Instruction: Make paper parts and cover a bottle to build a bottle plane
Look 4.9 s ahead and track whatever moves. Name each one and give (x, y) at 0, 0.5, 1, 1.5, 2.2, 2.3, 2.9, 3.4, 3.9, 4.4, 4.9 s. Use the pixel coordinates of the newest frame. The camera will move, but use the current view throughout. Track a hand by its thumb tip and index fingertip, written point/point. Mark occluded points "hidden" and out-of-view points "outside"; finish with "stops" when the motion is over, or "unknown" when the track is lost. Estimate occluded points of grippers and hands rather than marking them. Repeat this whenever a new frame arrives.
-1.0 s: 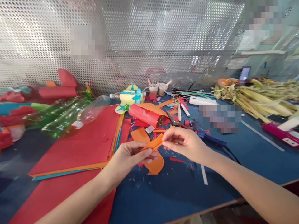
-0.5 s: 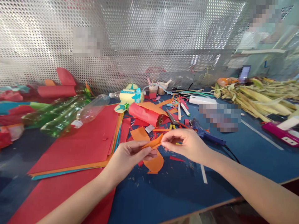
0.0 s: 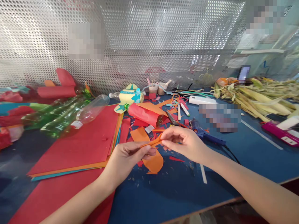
left hand: (152, 149)/(154, 149) (153, 148)/(155, 150) (154, 155)/(158, 148) (146, 150)/(156, 147) (143, 143)/(150, 145) (142, 141)/(149, 145) (151, 148)/(152, 146) (147, 141)/(150, 144) (151, 147)/(153, 143) (149, 147)/(151, 144) (154, 152)/(154, 145)

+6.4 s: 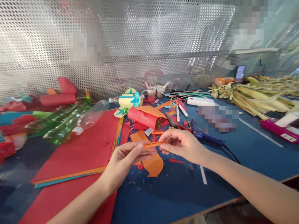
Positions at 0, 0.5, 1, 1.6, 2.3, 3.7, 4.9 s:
small rolled orange paper strip: (155, 145) (157, 146) (157, 148) (156, 151) (155, 148) (159, 149) (152, 148)
left hand: (144, 143)/(150, 148) (152, 153)/(153, 148) (149, 155)/(154, 150) (152, 155)/(152, 153) (151, 152)/(149, 152) (156, 155)/(153, 153) (150, 150)/(151, 148)
right hand: (161, 148)/(161, 145) (160, 148)/(162, 145) (158, 148)/(161, 146) (158, 152)/(161, 149) (156, 153)/(159, 147) (159, 152)/(160, 148) (156, 153)/(158, 153)

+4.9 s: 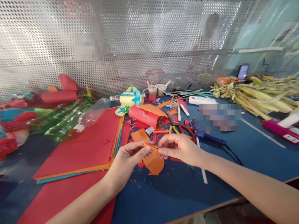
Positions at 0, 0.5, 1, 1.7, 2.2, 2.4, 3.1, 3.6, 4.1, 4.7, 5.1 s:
small rolled orange paper strip: (154, 147) (154, 147) (158, 149) (156, 157) (157, 158) (157, 155) (158, 156) (158, 154) stops
left hand: (152, 148)/(152, 146) (153, 150)/(152, 145) (152, 154)/(154, 151) (152, 156)/(155, 160) (155, 161)/(159, 161) (155, 162)/(157, 166) (154, 159)/(155, 163) (155, 157)/(156, 162) (155, 158)/(154, 163) (154, 158)/(155, 161) (153, 157)/(154, 160)
right hand: (158, 152)/(159, 151) (159, 150)/(162, 147) (160, 153)/(162, 147) (159, 158)/(158, 158) (160, 158)/(159, 161) (162, 157)/(159, 157) (164, 157)/(163, 158) (162, 154)/(163, 156) (163, 153)/(163, 155) stops

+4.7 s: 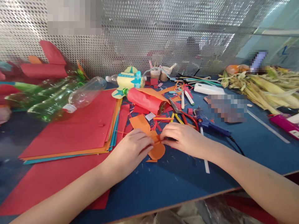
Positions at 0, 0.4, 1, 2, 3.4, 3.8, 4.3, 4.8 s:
left hand: (152, 145)/(153, 148) (152, 144)/(153, 147) (153, 145)/(153, 147) (152, 142)/(152, 146) stops

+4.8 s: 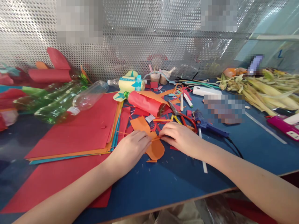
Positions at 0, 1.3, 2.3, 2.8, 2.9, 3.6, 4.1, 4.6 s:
small rolled orange paper strip: (155, 138) (153, 133) (154, 130) (153, 128) (154, 128) (157, 129) (153, 131) (154, 126)
left hand: (150, 142)/(151, 145) (149, 133)/(149, 134) (146, 137)/(149, 139) (151, 134)/(147, 127) (151, 132)/(149, 125) (148, 134)/(148, 132) (152, 135)/(150, 131) (151, 131)/(146, 132)
right hand: (161, 138)/(160, 139) (162, 133)/(159, 136) (163, 129)/(162, 131) (167, 126)/(165, 129) (168, 126)/(165, 128) (163, 132)/(162, 125) (164, 130)/(163, 129) (167, 120)/(168, 119)

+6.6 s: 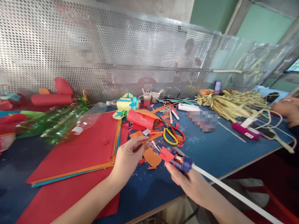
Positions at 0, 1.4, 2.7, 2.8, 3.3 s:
right hand: (167, 164)/(167, 165) (169, 164)/(169, 166) (172, 156)/(171, 158) (173, 155)/(171, 154) (166, 163)/(168, 165)

